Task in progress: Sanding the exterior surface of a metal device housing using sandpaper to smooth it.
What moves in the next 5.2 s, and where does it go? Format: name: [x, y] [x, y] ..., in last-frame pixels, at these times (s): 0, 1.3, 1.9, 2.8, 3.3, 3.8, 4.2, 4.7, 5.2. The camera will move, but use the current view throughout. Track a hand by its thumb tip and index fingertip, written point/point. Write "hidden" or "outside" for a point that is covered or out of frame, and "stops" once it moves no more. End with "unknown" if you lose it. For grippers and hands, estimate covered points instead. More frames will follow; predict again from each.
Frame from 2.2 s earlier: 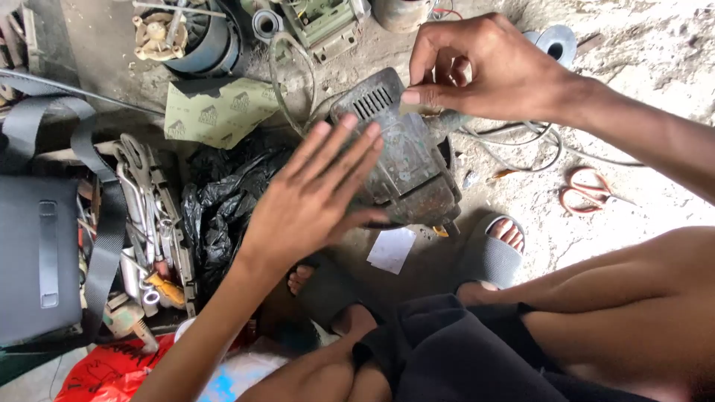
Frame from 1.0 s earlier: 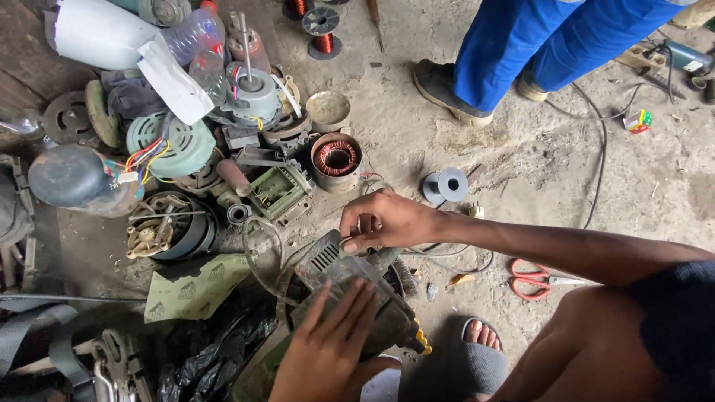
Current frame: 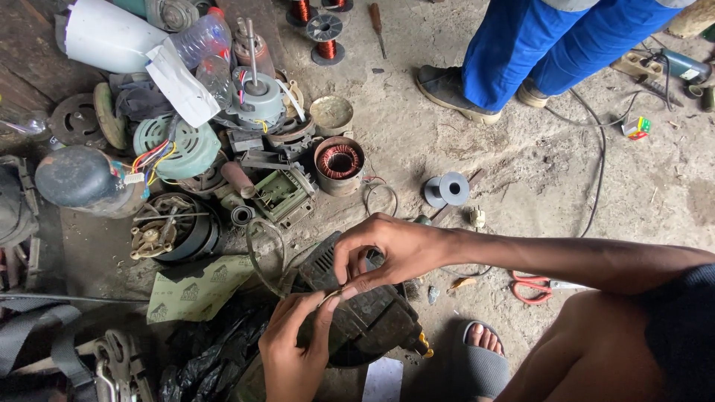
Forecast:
small folded sandpaper piece: [333, 295] [327, 300] [331, 287] [329, 288] [327, 286] [326, 287] [328, 288] [327, 288] [340, 239]
left hand: [335, 307]/[330, 296] [332, 312]/[317, 295] [327, 317]/[309, 291] [335, 311]/[304, 288] [331, 311]/[300, 288] [334, 312]/[295, 287] [333, 310]/[294, 285] [333, 310]/[299, 283] [288, 309]/[256, 294]
right hand: [352, 295]/[347, 283] [349, 297]/[342, 284] [349, 293]/[345, 280] [345, 299]/[339, 283] [342, 293]/[341, 281] [341, 295]/[342, 282] [344, 292]/[346, 283] [343, 292]/[343, 283] [346, 247]/[345, 238]

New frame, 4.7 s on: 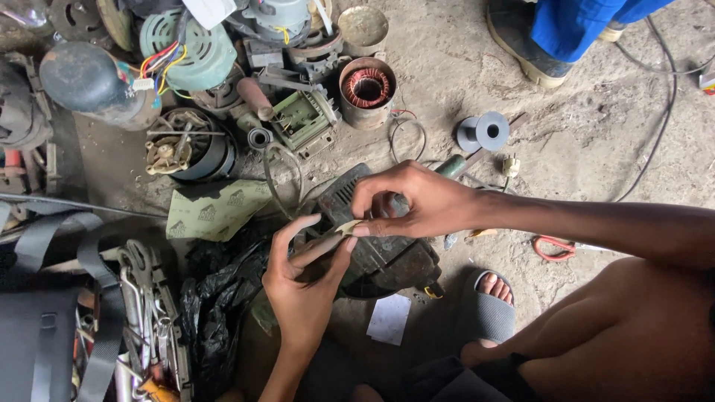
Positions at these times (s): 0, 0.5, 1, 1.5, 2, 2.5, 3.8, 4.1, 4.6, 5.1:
small folded sandpaper piece: [347, 228] [365, 177] [370, 205] [360, 195] [347, 209] [340, 232] [342, 250] [343, 256] [353, 270] [360, 271]
grey and green metal power drill: [378, 234] [378, 234] [374, 229] [378, 239] [381, 243] [380, 247] [386, 251] stops
left hand: [351, 250]/[317, 220] [304, 244]/[272, 225] [346, 305]/[302, 262] [357, 307]/[304, 267] [360, 305]/[304, 268] [351, 296]/[304, 272] [352, 300]/[306, 266] [352, 300]/[304, 259] [355, 306]/[305, 257] [345, 297]/[304, 271]
right hand: [364, 233]/[365, 225] [371, 186]/[371, 177] [377, 208]/[376, 200] [363, 206]/[357, 194] [348, 218]/[352, 208] [357, 229]/[356, 225] [352, 244]/[348, 234] [354, 229]/[352, 239] [352, 245]/[355, 245] [374, 267]/[364, 253]

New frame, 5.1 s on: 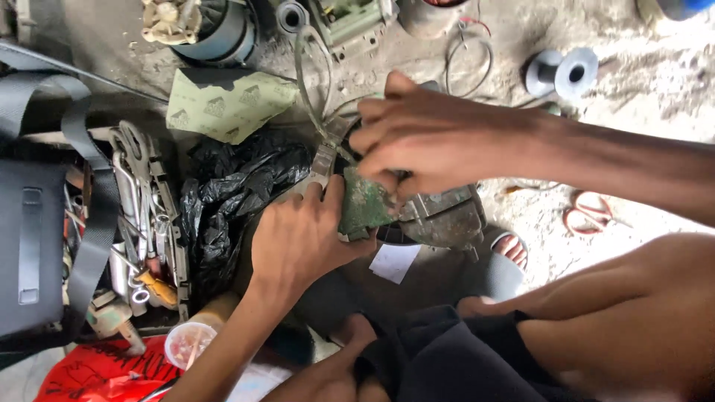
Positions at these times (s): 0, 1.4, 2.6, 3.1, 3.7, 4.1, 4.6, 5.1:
small folded sandpaper piece: [392, 205] [454, 104] [412, 93] [414, 120] [419, 155] [410, 139] [394, 141] [403, 145]
grey and green metal power drill: [422, 188] [409, 164] [416, 181] [404, 183] [400, 173] [397, 179] [402, 182] [409, 185]
left hand: [366, 229]/[327, 192] [418, 282]/[430, 180] [389, 214]/[408, 135] [378, 246]/[379, 137] [380, 232]/[371, 127] [358, 239]/[376, 132] [365, 239]/[380, 135] [368, 232]/[394, 138]
right hand: [408, 204]/[403, 187] [462, 112]/[474, 95] [408, 114]/[410, 92] [410, 142]/[413, 120] [419, 166]/[429, 148] [412, 151]/[435, 130] [405, 161]/[414, 132] [407, 157]/[419, 137]

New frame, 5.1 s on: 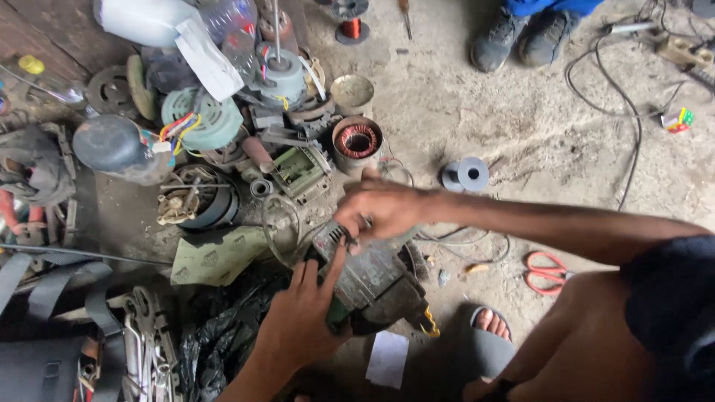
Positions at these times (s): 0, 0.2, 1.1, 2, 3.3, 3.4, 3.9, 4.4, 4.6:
small folded sandpaper piece: [352, 245] [366, 256] [359, 251] [363, 246] [344, 213] [342, 204] [355, 201] [356, 209] [347, 208]
grey and green metal power drill: [368, 274] [367, 264] [366, 272] [365, 265] [358, 261] [355, 259] stops
left hand: [349, 325]/[342, 241] [345, 319]/[341, 240] [345, 335]/[338, 239] [340, 331]/[337, 234] [342, 326]/[328, 233] [343, 326]/[326, 232] [357, 295]/[332, 224] [368, 299]/[348, 236] [363, 303]/[342, 240]
right hand: [358, 253]/[361, 236] [374, 268]/[371, 246] [359, 258]/[362, 239] [370, 259]/[366, 242] [351, 226]/[350, 209] [350, 208]/[348, 196] [356, 208]/[366, 194] [361, 215]/[363, 204] [352, 213]/[358, 202]

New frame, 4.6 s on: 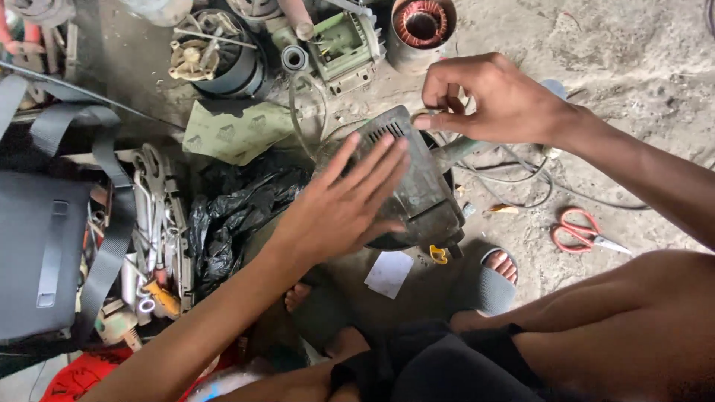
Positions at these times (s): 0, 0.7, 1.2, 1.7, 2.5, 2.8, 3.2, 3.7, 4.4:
small folded sandpaper piece: [422, 115] [432, 149] [427, 138] [463, 155] [436, 171] [438, 178] [438, 168] [436, 144] [444, 158]
grey and green metal power drill: [409, 181] [408, 181] [407, 187] [410, 184] [407, 184] [411, 180] [410, 182] [405, 184] [402, 195]
left hand: [407, 228]/[407, 153] [405, 251]/[369, 135] [393, 257]/[382, 135] [374, 253]/[383, 113] [401, 172]/[375, 116] [405, 166]/[378, 112] [406, 166]/[376, 117] [400, 165]/[371, 118] [402, 180]/[365, 131]
right hand: [426, 124]/[439, 112] [436, 163]/[452, 142] [433, 153]/[439, 136] [472, 160]/[467, 145] [434, 169]/[462, 166] [443, 177]/[463, 174] [444, 161]/[459, 159] [430, 153]/[460, 137] [438, 166]/[463, 155]

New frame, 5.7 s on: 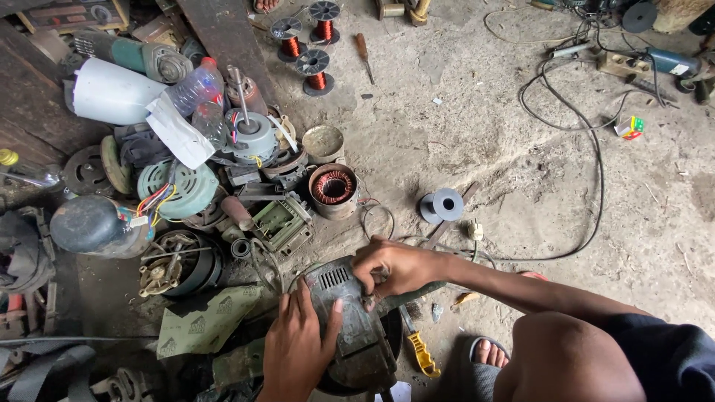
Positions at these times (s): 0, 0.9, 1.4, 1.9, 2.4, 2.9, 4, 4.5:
small folded sandpaper piece: [368, 300] [364, 285] [370, 299] [365, 276] [367, 280] [370, 303] [345, 298] [356, 326]
left hand: [340, 307]/[299, 280] [340, 303]/[299, 281] [339, 299]/[298, 277] [347, 303]/[303, 284] [339, 303]/[302, 287] [339, 309]/[299, 287] [368, 367]/[283, 301] [342, 390]/[292, 335]
right hand: [371, 311]/[377, 293] [365, 287]/[375, 275] [375, 295]/[377, 289] [366, 280]/[370, 268] [367, 279]/[368, 272] [366, 310]/[372, 294] [354, 302]/[352, 285] [372, 329]/[363, 313]

